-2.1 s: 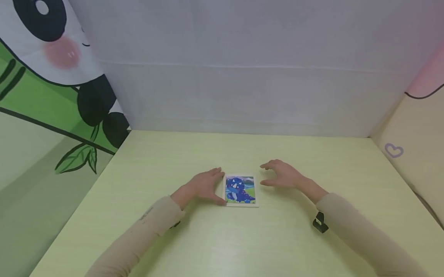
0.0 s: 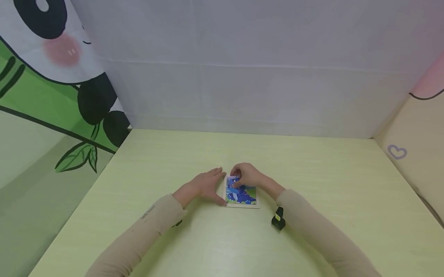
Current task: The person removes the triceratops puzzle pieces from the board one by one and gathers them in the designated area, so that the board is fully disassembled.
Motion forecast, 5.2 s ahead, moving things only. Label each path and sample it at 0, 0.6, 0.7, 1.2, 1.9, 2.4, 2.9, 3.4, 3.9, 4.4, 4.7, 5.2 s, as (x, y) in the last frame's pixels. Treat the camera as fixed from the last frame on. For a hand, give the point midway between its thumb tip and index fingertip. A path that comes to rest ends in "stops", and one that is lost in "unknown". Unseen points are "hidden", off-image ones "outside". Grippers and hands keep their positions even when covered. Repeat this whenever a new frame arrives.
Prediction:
blue and lilac corner puzzle piece: (232, 181) (231, 181) (231, 181) (232, 180) (260, 173) (270, 176) (273, 178) stops
right hand: (226, 181) (226, 180) (226, 180) (227, 180) (255, 172) (266, 175) (268, 176) (269, 177) (270, 177) (262, 172) (250, 174) (237, 181)

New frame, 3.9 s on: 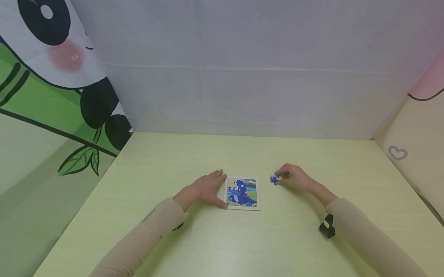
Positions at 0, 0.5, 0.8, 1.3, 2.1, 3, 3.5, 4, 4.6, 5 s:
blue dinosaur head puzzle piece: (241, 184) (241, 184) (241, 184) (241, 184) (241, 183) (241, 183) (240, 183) (241, 183) (251, 180) (268, 175)
right hand: (270, 178) (262, 174) (250, 176) (238, 182) (237, 184) (236, 183) (237, 183) (238, 183) (248, 179) (264, 174)

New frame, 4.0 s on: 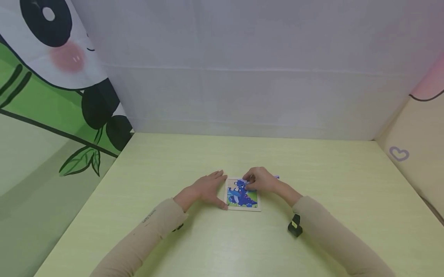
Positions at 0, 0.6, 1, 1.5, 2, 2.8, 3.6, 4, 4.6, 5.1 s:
blue dinosaur head puzzle piece: (241, 184) (251, 181) (268, 176) (287, 178) (290, 180) stops
right hand: (238, 184) (248, 180) (265, 175) (283, 177) (287, 179) (287, 180) (275, 176) (261, 178) (246, 185) (247, 186)

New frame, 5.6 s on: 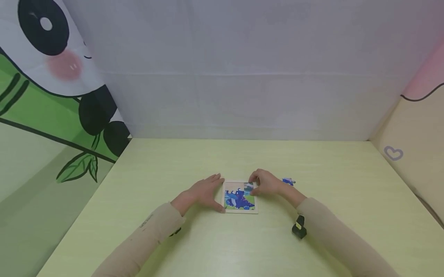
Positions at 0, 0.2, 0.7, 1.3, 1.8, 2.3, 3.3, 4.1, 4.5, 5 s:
mountain and sky corner puzzle piece: (248, 187) (248, 187) (248, 187) (249, 186) (260, 180) (285, 179) (301, 183) stops
right hand: (243, 188) (243, 188) (243, 186) (244, 185) (255, 179) (280, 177) (297, 182) (297, 182) (294, 179) (268, 179)

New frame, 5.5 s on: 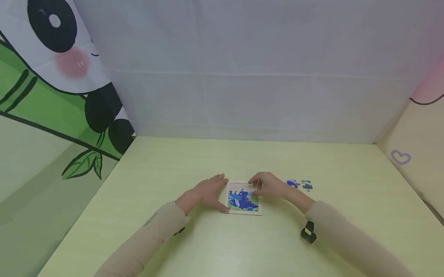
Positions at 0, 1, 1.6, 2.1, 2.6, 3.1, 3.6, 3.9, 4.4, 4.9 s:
light blue edge puzzle piece: (234, 196) (234, 196) (234, 196) (234, 196) (234, 195) (239, 193) (264, 192) (277, 194) stops
right hand: (243, 189) (229, 197) (230, 197) (230, 196) (229, 196) (235, 193) (260, 191) (273, 193) stops

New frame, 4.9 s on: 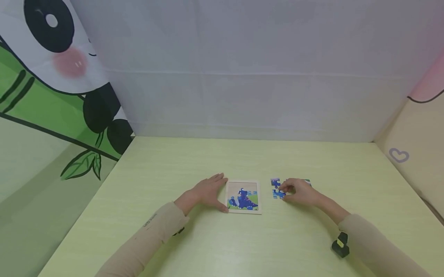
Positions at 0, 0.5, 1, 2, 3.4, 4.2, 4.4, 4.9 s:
dark blue dinosaur body puzzle piece: (243, 195) (243, 195) (243, 195) (243, 195) (244, 194) (247, 191) (253, 190) (275, 189)
right hand: (274, 194) (274, 194) (264, 189) (236, 195) (237, 193) (241, 191) (247, 190) (269, 189)

